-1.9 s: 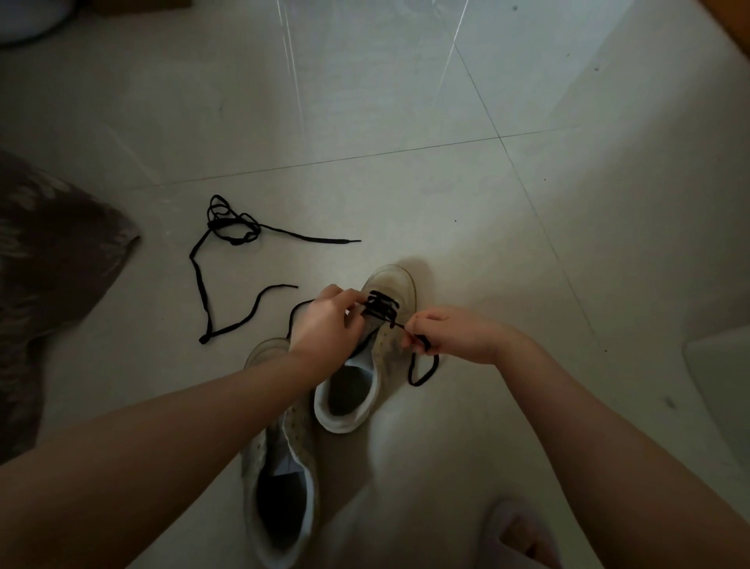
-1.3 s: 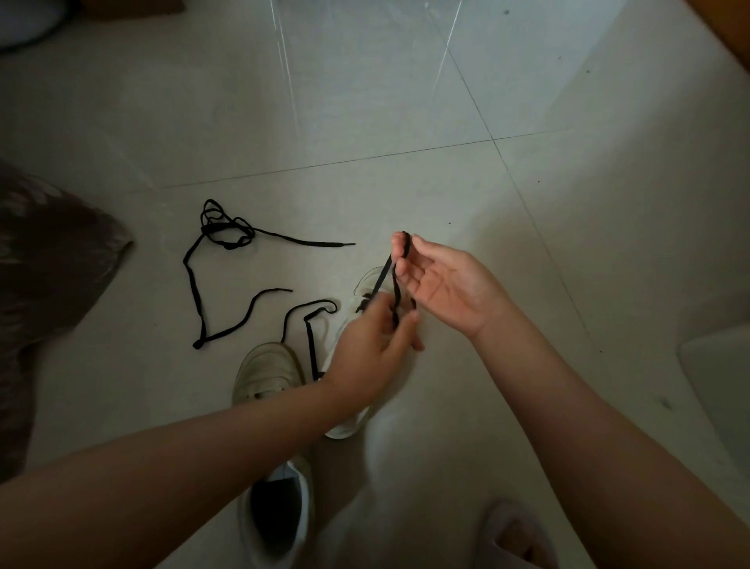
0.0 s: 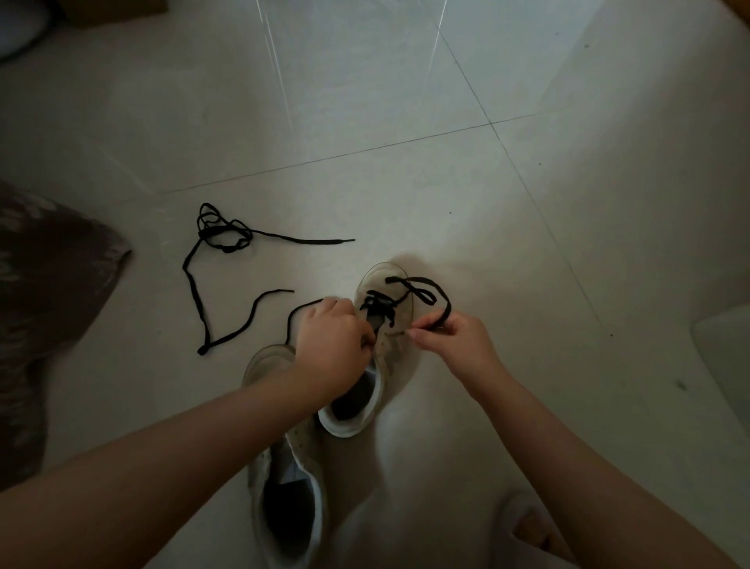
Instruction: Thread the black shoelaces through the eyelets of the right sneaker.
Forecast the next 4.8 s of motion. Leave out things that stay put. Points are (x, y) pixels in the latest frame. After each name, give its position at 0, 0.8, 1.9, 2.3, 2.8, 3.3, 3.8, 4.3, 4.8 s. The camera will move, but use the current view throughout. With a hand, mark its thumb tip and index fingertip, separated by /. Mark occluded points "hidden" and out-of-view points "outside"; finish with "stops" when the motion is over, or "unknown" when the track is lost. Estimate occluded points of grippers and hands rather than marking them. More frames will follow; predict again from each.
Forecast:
white sneaker with black lacing: (375, 358) (385, 360) (393, 359) (388, 351) stops
black shoelace in sneaker: (387, 302) (390, 305) (405, 300) (384, 307) (405, 292) (395, 304) (404, 304) (388, 308) (394, 311)
left hand: (375, 326)/(382, 325) (393, 326)/(395, 328) (408, 326)/(403, 314) (267, 293)/(271, 299) (395, 314)/(404, 304) (388, 300)/(388, 296) (389, 306)/(393, 293) (322, 289)/(324, 269) (368, 311)/(381, 290)
right hand: (408, 334)/(414, 327) (398, 330)/(403, 319) (403, 328)/(405, 310) (402, 324)/(406, 312) (402, 323)/(405, 306) (403, 323)/(405, 309) (405, 326)/(408, 311) (407, 325)/(408, 314) (404, 327)/(407, 307)

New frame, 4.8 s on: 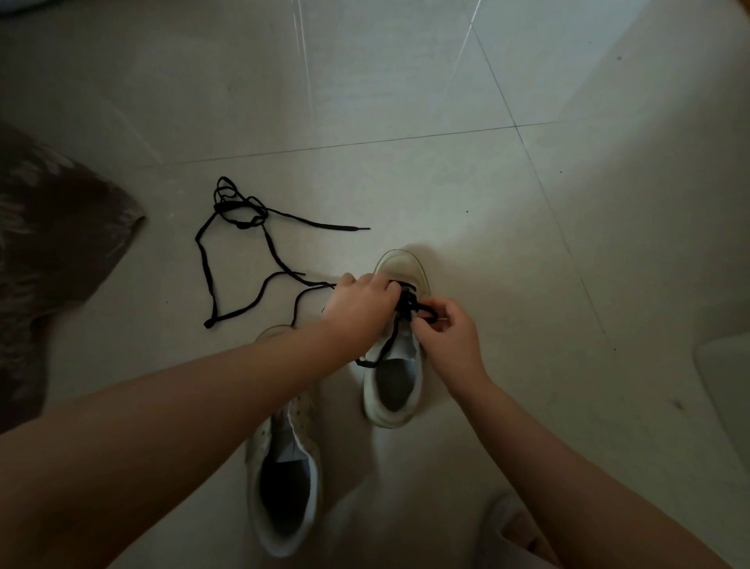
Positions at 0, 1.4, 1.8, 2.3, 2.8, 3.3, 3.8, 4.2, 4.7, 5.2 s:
black shoelace in sneaker: (405, 304) (394, 307) (394, 305) (403, 267) (403, 286) (393, 297) (396, 300) (397, 295) (395, 296) (386, 300)
left hand: (379, 302)/(394, 282) (357, 363)/(370, 342) (373, 355)/(369, 354) (410, 241)/(418, 262) (389, 290)/(393, 306) (380, 225)/(396, 244) (349, 274)/(352, 277) (371, 298)/(363, 290) (378, 304)/(373, 297) (378, 304)/(379, 288)
right hand: (414, 321)/(418, 301) (408, 323)/(399, 327) (395, 340)/(397, 348) (391, 277)/(403, 252) (456, 210)/(461, 200) (388, 259)/(375, 265) (391, 279)/(395, 275) (390, 319)/(389, 312) (384, 317)/(378, 311) (390, 317)/(388, 324)

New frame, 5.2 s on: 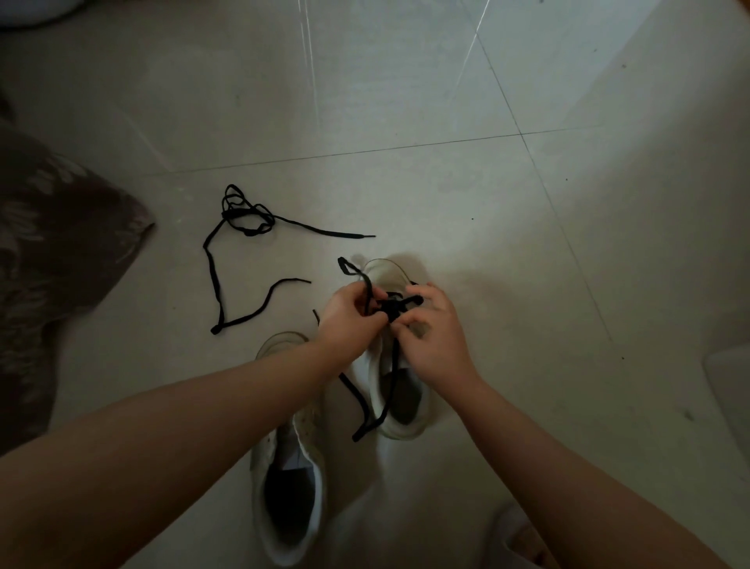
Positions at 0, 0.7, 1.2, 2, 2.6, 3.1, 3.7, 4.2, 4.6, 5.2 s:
white sneaker with black lacing: (391, 352) (388, 345) (378, 351) (366, 353) (376, 355) (388, 346) (382, 348) stops
black shoelace in sneaker: (391, 306) (378, 304) (374, 308) (371, 310) (373, 312) (375, 309) (380, 308) (358, 314) (370, 305) (377, 324)
left hand: (384, 310)/(385, 295) (370, 309)/(379, 269) (364, 307)/(368, 274) (359, 311)/(370, 279) (373, 343)/(374, 278) (375, 336)/(375, 271) (385, 273)/(388, 284) (347, 262)/(343, 268) (281, 261)/(286, 265) (395, 291)/(372, 314)
right hand: (396, 324)/(394, 331) (429, 285)/(429, 298) (416, 290)/(417, 320) (474, 256)/(473, 284) (479, 242)/(501, 271) (468, 275)/(502, 298) (433, 269)/(416, 271) (362, 335)/(363, 307) (400, 287)/(391, 302) (388, 312)/(383, 315)

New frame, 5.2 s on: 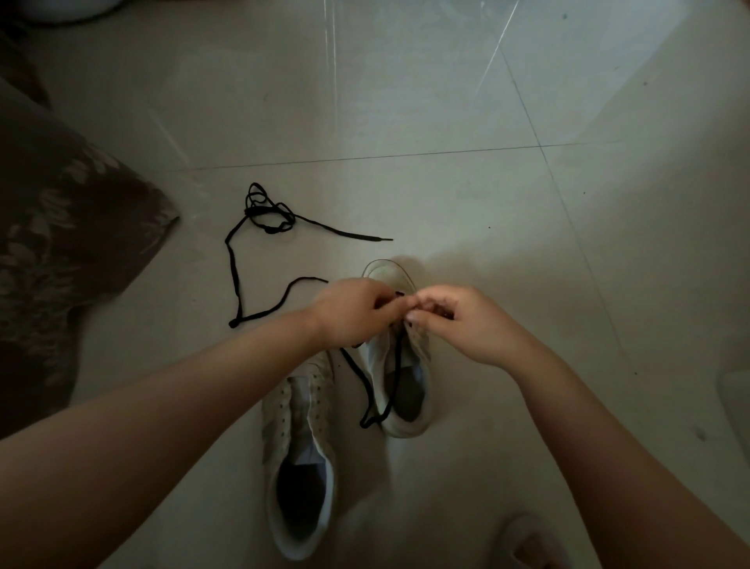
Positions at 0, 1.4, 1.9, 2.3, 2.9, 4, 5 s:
white sneaker with black lacing: (398, 352) (399, 348) (400, 353) (397, 356) (395, 355) (399, 357) (390, 338)
black shoelace in sneaker: (396, 325) (403, 312) (394, 316) (394, 313) (397, 315) (403, 320) (390, 301)
left hand: (415, 294)/(391, 315) (398, 318)/(394, 319) (381, 327)/(378, 337) (391, 323)/(391, 326) (397, 325)/(397, 326) (396, 342)/(361, 289) (398, 333)/(379, 305)
right hand: (408, 314)/(403, 316) (429, 343)/(418, 329) (430, 350)/(416, 336) (416, 353)/(402, 336) (421, 332)/(411, 345) (437, 330)/(438, 329) (483, 316)/(499, 340)

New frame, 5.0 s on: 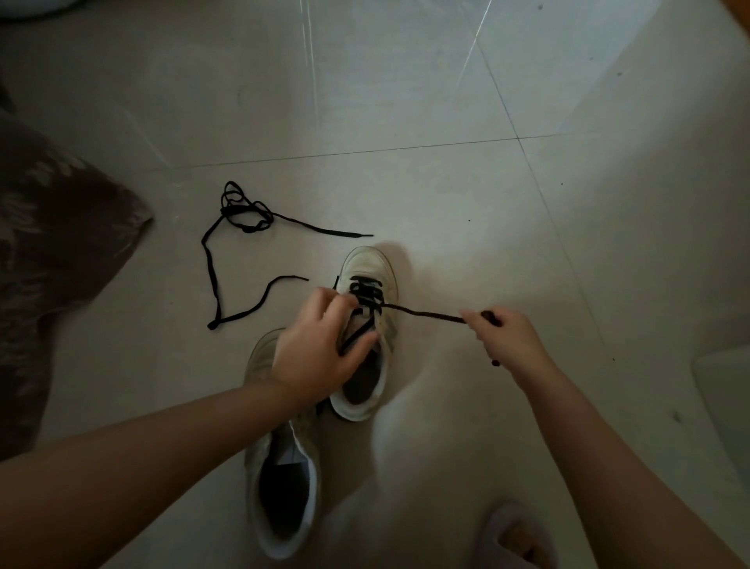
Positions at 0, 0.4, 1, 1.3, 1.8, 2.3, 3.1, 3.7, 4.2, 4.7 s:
black shoelace in sneaker: (370, 298) (369, 298) (374, 298) (379, 306) (377, 316) (375, 298) stops
left hand: (376, 329)/(358, 302) (361, 340)/(352, 337) (331, 256)/(318, 294) (372, 273)/(370, 301) (383, 269)/(369, 298) (364, 330)/(369, 301) (353, 329)/(352, 314) (357, 334)/(362, 317) (364, 330)/(365, 307) (364, 330)/(368, 305)
right hand: (463, 310)/(478, 333) (403, 325)/(404, 313) (443, 268)/(443, 276) (349, 307)/(345, 253) (382, 294)/(372, 279) (384, 289)/(383, 301) (389, 305)/(382, 305) (387, 316)/(381, 314) (379, 312)/(373, 310) (372, 314)/(365, 311)

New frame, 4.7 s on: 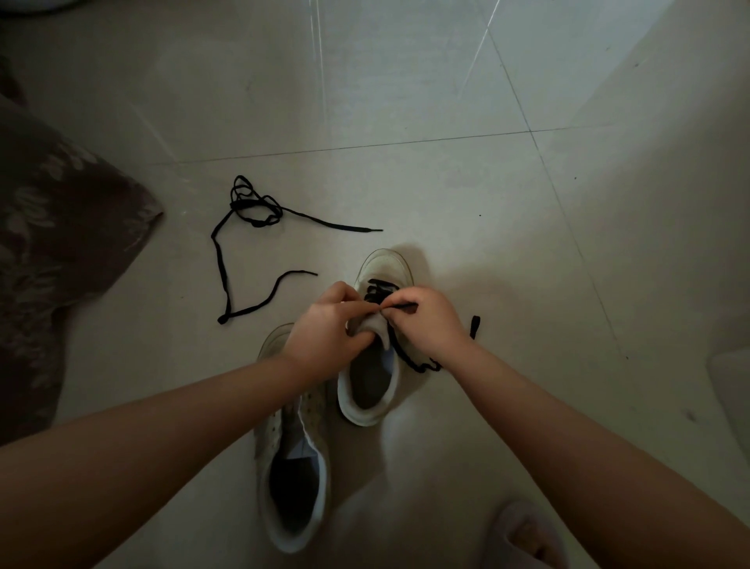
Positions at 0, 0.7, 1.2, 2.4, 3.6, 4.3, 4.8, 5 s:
black shoelace in sneaker: (382, 294) (383, 293) (382, 290) (382, 290) (377, 295) (367, 295) stops
left hand: (374, 325)/(379, 299) (371, 340)/(372, 298) (357, 315)/(368, 293) (227, 284)/(219, 297) (367, 299)/(355, 296) (346, 309)/(343, 303) (339, 299)/(337, 296) (329, 299)/(322, 300)
right hand: (382, 309)/(375, 306) (366, 347)/(372, 316) (388, 322)/(385, 303) (387, 311)/(404, 291) (388, 325)/(405, 315) (380, 309)/(393, 321) (416, 311)/(432, 326) (430, 299)/(438, 326)

